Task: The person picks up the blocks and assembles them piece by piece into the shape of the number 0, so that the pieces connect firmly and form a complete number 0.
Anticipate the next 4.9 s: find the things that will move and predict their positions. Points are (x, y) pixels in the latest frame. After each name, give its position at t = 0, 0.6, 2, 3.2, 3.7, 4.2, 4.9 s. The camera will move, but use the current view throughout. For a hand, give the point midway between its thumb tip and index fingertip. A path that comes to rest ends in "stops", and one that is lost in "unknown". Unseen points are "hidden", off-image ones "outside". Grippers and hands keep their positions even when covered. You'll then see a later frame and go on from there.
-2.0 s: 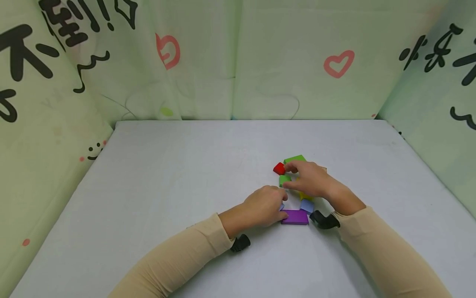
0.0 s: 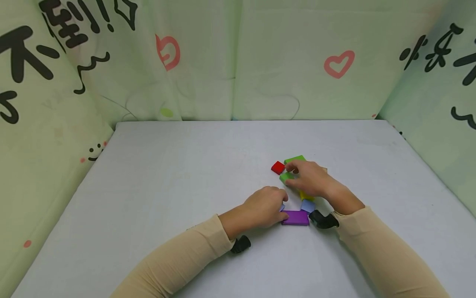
small green square block: (286, 177) (286, 177) (290, 174) (295, 172) stops
right hand: (291, 175) (291, 173) (294, 170) (300, 168) stops

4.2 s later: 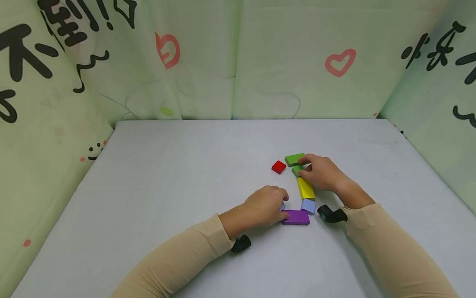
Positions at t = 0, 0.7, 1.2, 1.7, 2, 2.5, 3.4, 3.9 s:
right hand: (303, 167) (303, 167) (302, 167) (303, 168) (303, 168) (303, 169) (305, 169) (308, 179)

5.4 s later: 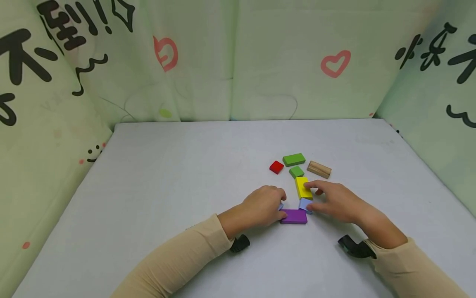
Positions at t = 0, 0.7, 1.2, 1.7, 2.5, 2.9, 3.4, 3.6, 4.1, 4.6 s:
left hand: (290, 207) (291, 207) (290, 207) (291, 198) (292, 163) (293, 159) stops

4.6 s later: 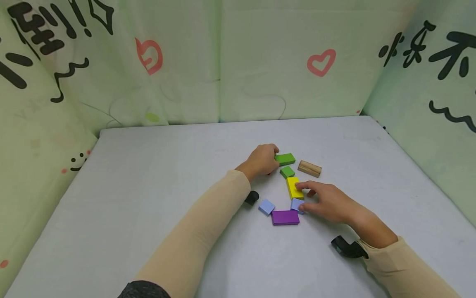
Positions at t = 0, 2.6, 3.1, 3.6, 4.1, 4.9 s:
long green rectangular block: (284, 159) (271, 161) (271, 164) (269, 168) (265, 174) (262, 174)
left hand: (283, 157) (271, 150) (271, 153) (271, 156) (268, 160) (265, 162)

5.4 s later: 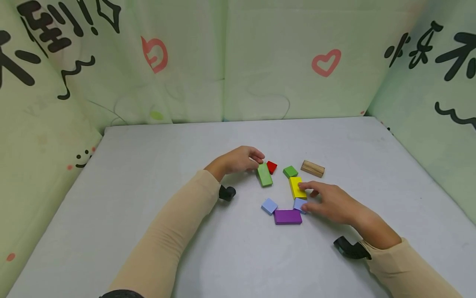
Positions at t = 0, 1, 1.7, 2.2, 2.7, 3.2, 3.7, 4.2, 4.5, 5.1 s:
left hand: (267, 162) (270, 169) (271, 174) (270, 173) stops

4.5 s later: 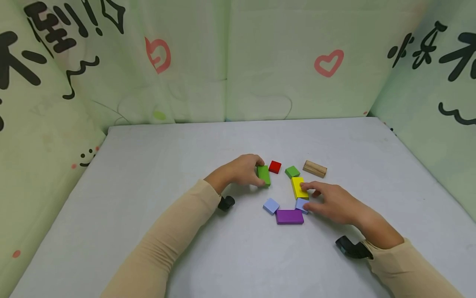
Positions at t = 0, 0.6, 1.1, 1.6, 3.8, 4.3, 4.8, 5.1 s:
long green rectangular block: (263, 175) (263, 176) (265, 179) (264, 182) hidden (264, 187) stops

